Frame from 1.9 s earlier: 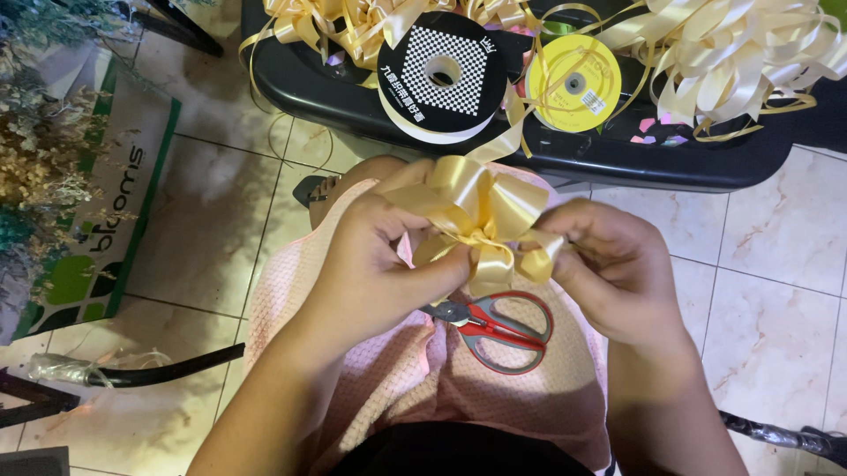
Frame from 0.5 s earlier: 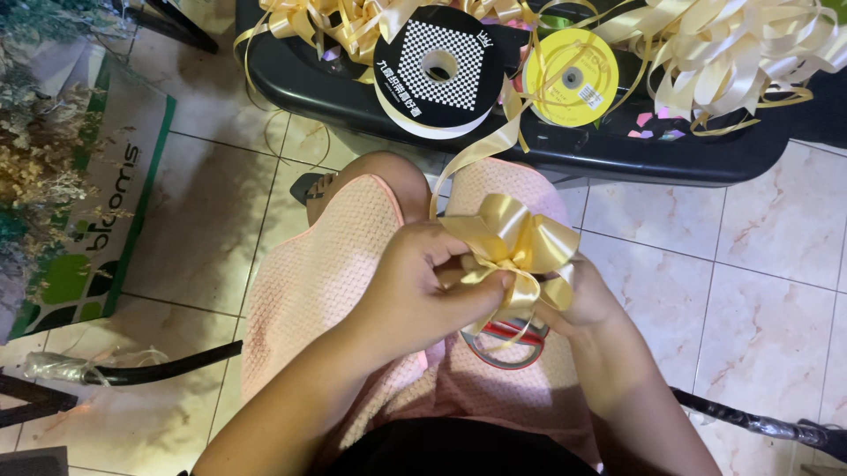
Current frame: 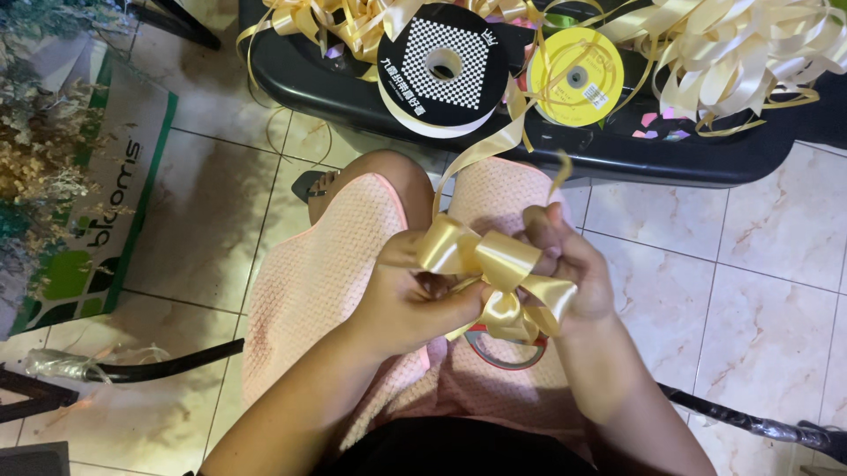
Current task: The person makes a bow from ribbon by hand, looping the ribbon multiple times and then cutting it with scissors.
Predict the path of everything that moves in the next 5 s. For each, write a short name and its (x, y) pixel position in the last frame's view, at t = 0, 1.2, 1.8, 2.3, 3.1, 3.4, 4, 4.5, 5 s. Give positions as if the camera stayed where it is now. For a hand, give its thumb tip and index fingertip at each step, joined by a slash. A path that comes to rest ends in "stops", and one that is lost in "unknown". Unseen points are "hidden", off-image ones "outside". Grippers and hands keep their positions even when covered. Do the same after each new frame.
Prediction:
gold ribbon bow with thin tie: (500, 275) (476, 305) (483, 309) (485, 310) (476, 297) (472, 288) (485, 297) (468, 285) (461, 269)
left hand: (490, 293)/(484, 277) (500, 301)/(501, 294) (491, 317)/(485, 302) (496, 321)/(491, 309) (485, 303)/(479, 300) (484, 297)/(476, 288) (497, 308)/(490, 303) (484, 298)/(480, 287) (476, 279)/(466, 273)
right hand: (556, 205)/(554, 247) (510, 264)/(519, 261) (514, 259)/(532, 258) (495, 263)/(498, 248) (517, 269)/(514, 249) (502, 251)/(510, 231) (528, 207)/(526, 210) (497, 225)/(498, 227) (505, 228)/(502, 238)

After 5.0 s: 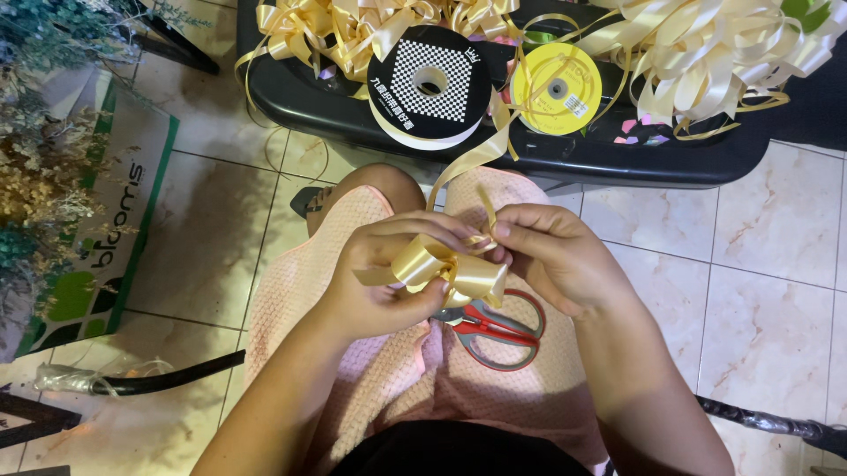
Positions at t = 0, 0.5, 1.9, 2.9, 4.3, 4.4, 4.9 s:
gold ribbon bow with thin tie: (447, 271) (440, 265) (445, 273) (474, 272) (542, 257) (544, 273) (553, 307)
left hand: (458, 277)/(450, 272) (452, 275)/(452, 258) (459, 283)/(455, 259) (479, 278)/(491, 248) (551, 277)/(539, 322) (549, 296)/(546, 315) (549, 312)/(557, 302)
right hand: (489, 232)/(487, 242) (485, 233)/(489, 206) (505, 222)/(501, 237) (593, 168)/(584, 176) (682, 184)/(701, 231) (631, 152)/(667, 152) (538, 129)/(544, 130)

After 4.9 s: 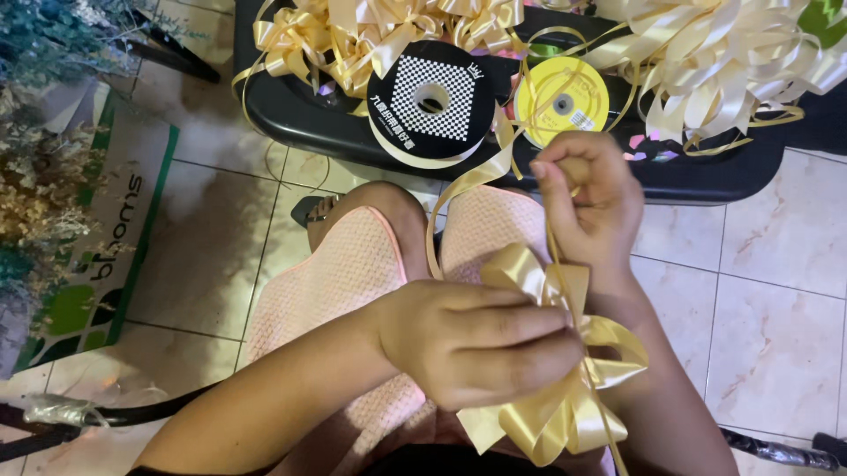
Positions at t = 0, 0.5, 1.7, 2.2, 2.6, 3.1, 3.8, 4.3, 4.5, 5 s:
gold ribbon bow with thin tie: (559, 354) (540, 369) (537, 351) (503, 287) (439, 234) (450, 281) (426, 247) (454, 254) (462, 269) (431, 86)
left hand: (555, 369)/(563, 355) (524, 343)/(534, 332) (527, 354)/(549, 313) (455, 318)/(491, 319) (372, 208)/(390, 219) (387, 221)/(401, 250) (368, 182)/(385, 209) (377, 178)/(387, 184) (464, 290)/(452, 233) (432, 82)/(404, 73)
right hand: (543, 157)/(550, 159) (510, 173)/(513, 175) (505, 188)/(503, 193) (541, 188)/(535, 197) (584, 227)/(578, 257) (578, 230)/(576, 264) (565, 232)/(548, 183) (482, 260)/(483, 251) (491, 271)/(489, 261) (534, 255)/(503, 226)

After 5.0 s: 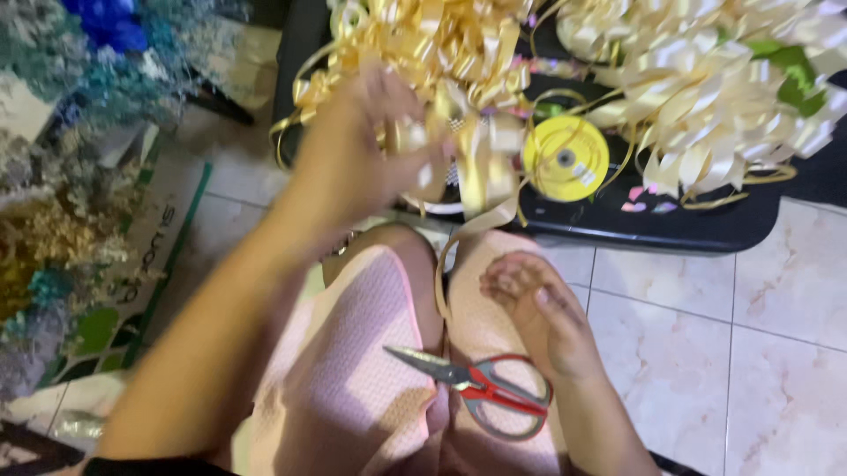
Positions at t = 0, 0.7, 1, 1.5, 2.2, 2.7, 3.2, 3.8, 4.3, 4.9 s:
black checkered ribbon spool: (447, 169) (447, 169) (447, 169) (447, 169) (463, 167) (462, 222) (452, 212) (421, 210) (433, 147) (451, 140)
loose length of wide gold ribbon: (483, 219) (491, 212) (479, 225) (504, 277) (585, 205) (544, 232) (576, 250) (732, 247) (665, 257) (627, 297)
left hand: (454, 136)/(430, 127) (467, 225)/(444, 225) (474, 248)/(471, 242) (501, 276)/(498, 272) (425, 173)/(427, 133) (412, 216)/(433, 166) (373, 253)/(381, 147) (345, 232)/(366, 146) (450, 196)/(431, 128) (493, 189)/(501, 143)
right hand: (538, 291)/(510, 262) (531, 276)/(508, 259) (525, 275)/(514, 236) (505, 251)/(501, 234) (582, 257)/(592, 250) (576, 275)/(641, 223) (505, 329)/(505, 339) (714, 344)/(651, 320) outside (683, 430)/(643, 421)

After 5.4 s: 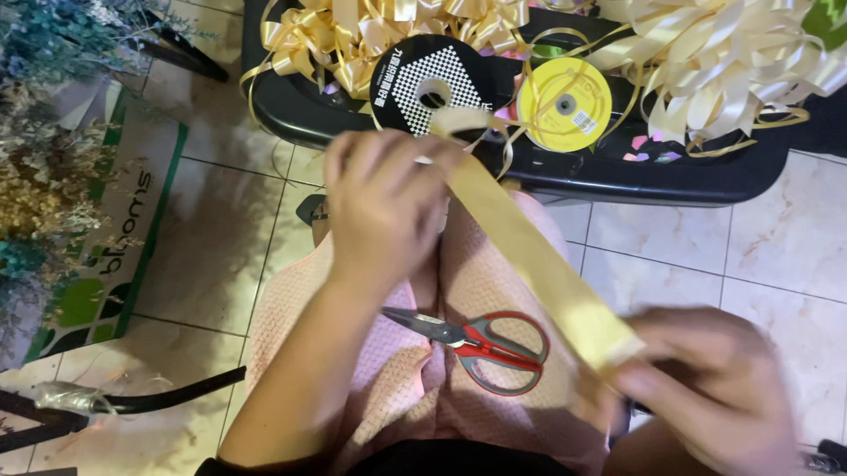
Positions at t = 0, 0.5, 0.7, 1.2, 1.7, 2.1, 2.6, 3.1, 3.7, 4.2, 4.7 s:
loose length of wide gold ribbon: (543, 264) (581, 258) (539, 300) (532, 274) (514, 253) (480, 250) (478, 240) (475, 255) (502, 224) (499, 216) (498, 238)
left hand: (434, 175)/(459, 155) (484, 260)/(426, 112) (533, 276)/(539, 244) (522, 292)/(533, 210) (462, 224)/(483, 199) (460, 221)/(468, 236) (478, 228)/(485, 239) (449, 236)/(473, 211) (492, 229)/(497, 222) (485, 238)/(478, 223) (487, 245)/(470, 262)
right hand: (616, 370)/(601, 396) (639, 370)/(614, 385) (540, 317)/(545, 352) (534, 297)/(526, 308) (541, 293)/(534, 306) (494, 303)/(502, 301) (487, 277)/(494, 265) (479, 301)/(476, 298) (525, 229)/(529, 254) (528, 244)/(533, 192) (518, 254)/(520, 234)

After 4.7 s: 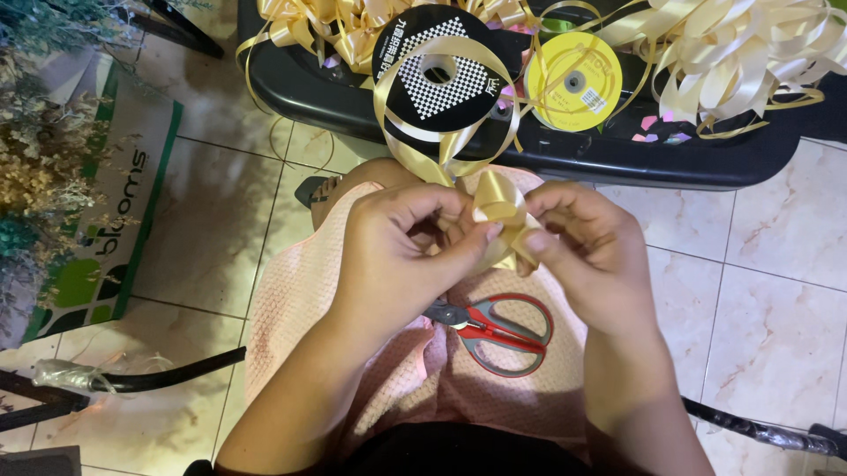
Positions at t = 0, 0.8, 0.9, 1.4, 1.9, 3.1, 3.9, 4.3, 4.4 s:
loose length of wide gold ribbon: (503, 218) (512, 201) (513, 197) (518, 182) (514, 179) (497, 199) (476, 212) (471, 200) (471, 205)
left hand: (492, 225)/(474, 242) (497, 211)/(488, 214) (499, 206)/(487, 207) (501, 202)/(494, 192) (498, 196)/(492, 184) (489, 223)/(494, 223) (465, 243)/(448, 249) (508, 232)/(496, 222) (501, 234)/(487, 217)
right hand: (523, 235)/(525, 214) (509, 217)/(518, 203) (516, 208)/(527, 202) (535, 188)/(537, 189) (531, 185)/(536, 184) (535, 204)/(504, 204) (534, 249)/(565, 218) (494, 255)/(469, 266) (516, 260)/(496, 262)

